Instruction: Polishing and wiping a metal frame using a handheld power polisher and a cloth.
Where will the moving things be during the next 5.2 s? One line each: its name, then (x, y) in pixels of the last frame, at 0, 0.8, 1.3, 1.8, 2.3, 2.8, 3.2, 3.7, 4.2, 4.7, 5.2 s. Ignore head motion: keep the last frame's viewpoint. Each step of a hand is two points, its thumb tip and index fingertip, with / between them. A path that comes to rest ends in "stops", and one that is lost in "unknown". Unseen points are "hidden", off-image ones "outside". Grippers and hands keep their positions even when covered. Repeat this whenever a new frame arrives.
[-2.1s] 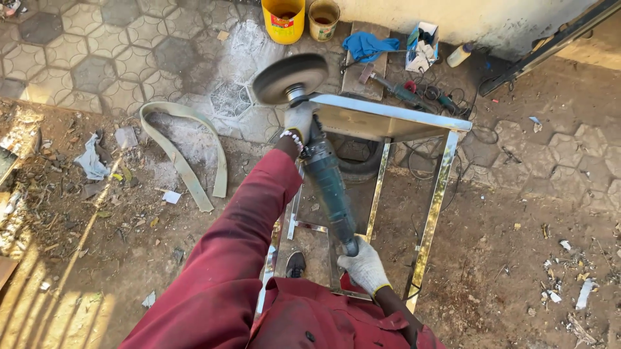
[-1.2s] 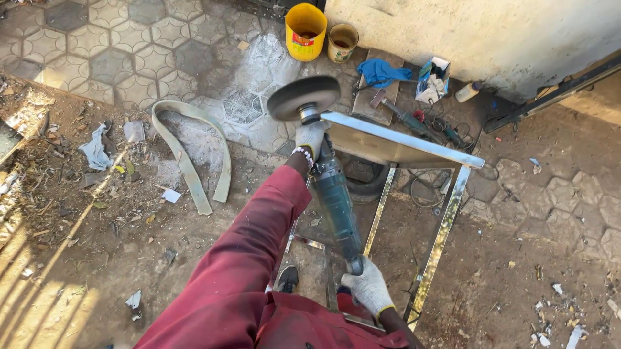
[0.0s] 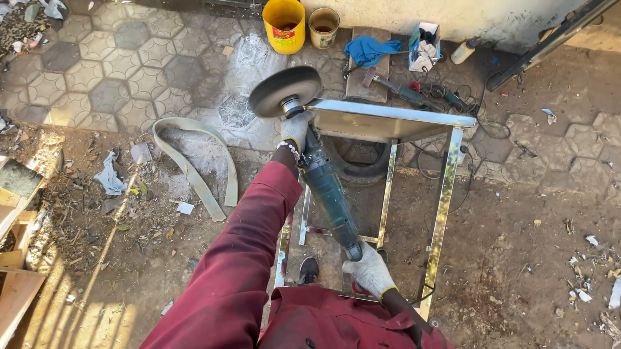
teal power polisher with buffing wheel: (318, 171) (311, 169) (351, 162) (307, 158) (307, 169) (333, 170) (395, 174) (340, 170) (444, 186) (436, 190) (335, 163)
left hand: (314, 114)/(307, 120) (306, 110)/(297, 116) (351, 109)/(346, 112) (306, 107)/(300, 112) (299, 116)/(297, 123) (334, 116)/(326, 119) (408, 120)/(397, 122) (349, 118)/(339, 119) (469, 138)/(456, 135) (464, 138)/(452, 137) (340, 112)/(332, 115)
right hand: (346, 265)/(345, 250) (341, 263)/(344, 251) (361, 274)/(373, 266) (337, 260)/(346, 249) (354, 267)/(357, 259) (366, 274)/(370, 269) (388, 291)/(396, 285) (365, 277)/(366, 270) (414, 297)/(423, 291) (412, 296)/(421, 295) (366, 266)/(367, 255)

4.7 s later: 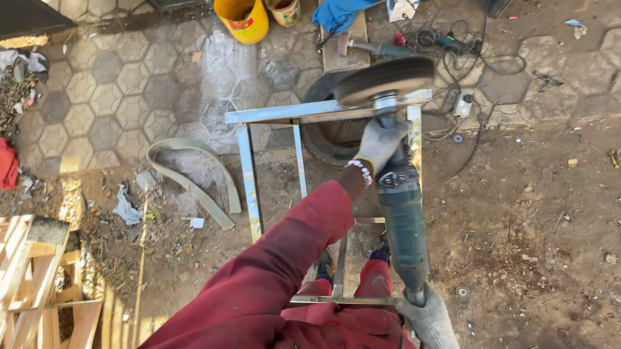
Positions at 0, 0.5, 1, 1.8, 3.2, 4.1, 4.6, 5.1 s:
teal power polisher with buffing wheel: (399, 186) (281, 183) (380, 198) (317, 201) (371, 198) (295, 198) (441, 194) (438, 198)
left hand: (413, 126)/(403, 125) (272, 129)/(267, 132) (383, 136)/(381, 143) (309, 149)/(306, 150) (379, 137)/(368, 138) (280, 142)/(277, 143) (454, 131)/(447, 135) (459, 132)/(444, 128)
right hand: (394, 300)/(405, 296) (332, 283)/(335, 270) (392, 312)/(396, 304) (361, 303)/(364, 288) (388, 308)/(394, 300) (346, 297)/(349, 283) (422, 312)/(429, 303) (419, 313)/(426, 304)

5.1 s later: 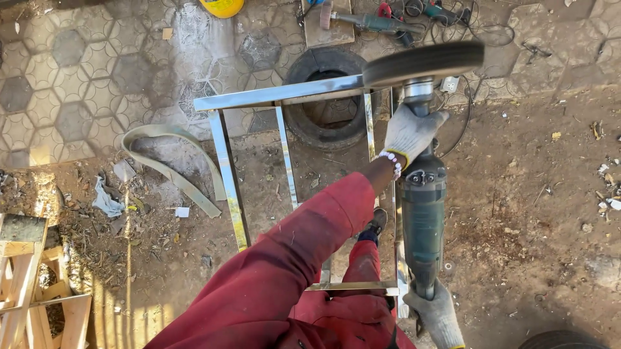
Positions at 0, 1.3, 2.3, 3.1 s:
teal power polisher with buffing wheel: (424, 182) (415, 182) (395, 181) (357, 183)
left hand: (445, 114)/(430, 109) (437, 118)/(428, 118) (416, 113)/(410, 120) (364, 119)/(356, 119)
right hand: (406, 295)/(412, 286) (393, 293)/(400, 286) (390, 289)/(398, 282) (384, 289)/(387, 279)

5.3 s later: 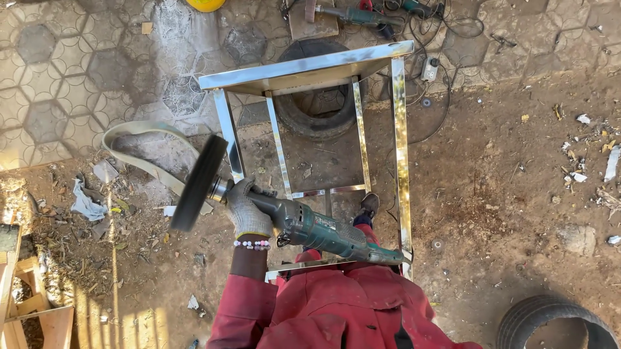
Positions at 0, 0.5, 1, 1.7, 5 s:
teal power polisher with buffing wheel: (296, 223) (298, 230) (297, 231) (305, 246) (328, 221)
small blue polishing compound block: hidden hidden (501, 339) (425, 39) hidden
left hand: (254, 181)/(239, 180) (260, 187)/(246, 184) (260, 188)/(248, 186) (261, 208)/(256, 216) (301, 157)/(293, 162)

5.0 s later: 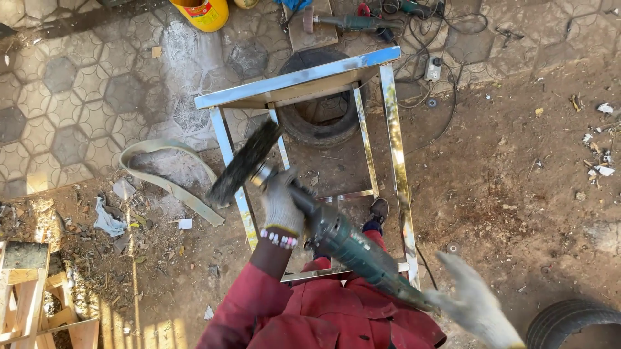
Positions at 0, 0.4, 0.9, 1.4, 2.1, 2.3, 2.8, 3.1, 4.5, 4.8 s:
teal power polisher with buffing wheel: (328, 230) (365, 174) (408, 139) (376, 154) (413, 159) (365, 163) (247, 168) (311, 165) (334, 173) (467, 164)
left hand: (298, 167)/(292, 173) (355, 94)/(351, 101) (424, 63)/(414, 66) (386, 80)/(380, 84) (424, 83)/(418, 89) (361, 93)/(357, 100) (222, 111)/(222, 120) (294, 90)/(293, 99) (317, 101)/(314, 104) (450, 111)/(457, 114)
right hand: (424, 294)/(438, 252) (405, 275)/(418, 275) (410, 251)/(417, 247) (401, 259)/(412, 257) (418, 265)/(430, 265) (392, 264)/(405, 259) (312, 238)/(319, 231) (350, 261)/(358, 248) (377, 261)/(383, 246) (444, 270)/(454, 271)

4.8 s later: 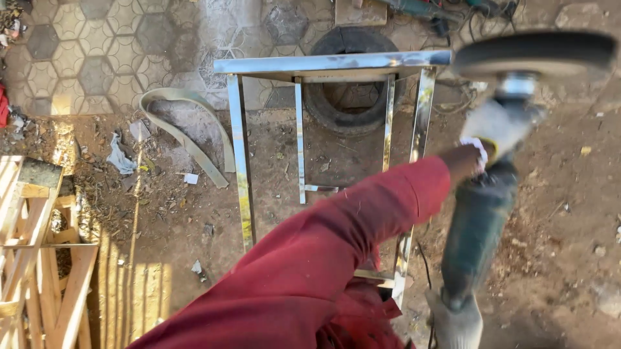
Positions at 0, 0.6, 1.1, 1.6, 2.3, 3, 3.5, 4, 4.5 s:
teal power polisher with buffing wheel: (487, 192) (390, 277) (301, 316) (311, 322) (296, 331) (329, 340) outside outside outside
left hand: (484, 129)/(492, 134) (376, 207)/(373, 216) (260, 272)/(262, 275) (277, 281)/(277, 289) (271, 295)/(269, 289) (309, 285)/(310, 288) (378, 307)/(378, 307) (414, 323)/(408, 321) (398, 312)/(391, 308)
right hand: (429, 296)/(440, 299) outside outside outside outside outside outside outside outside

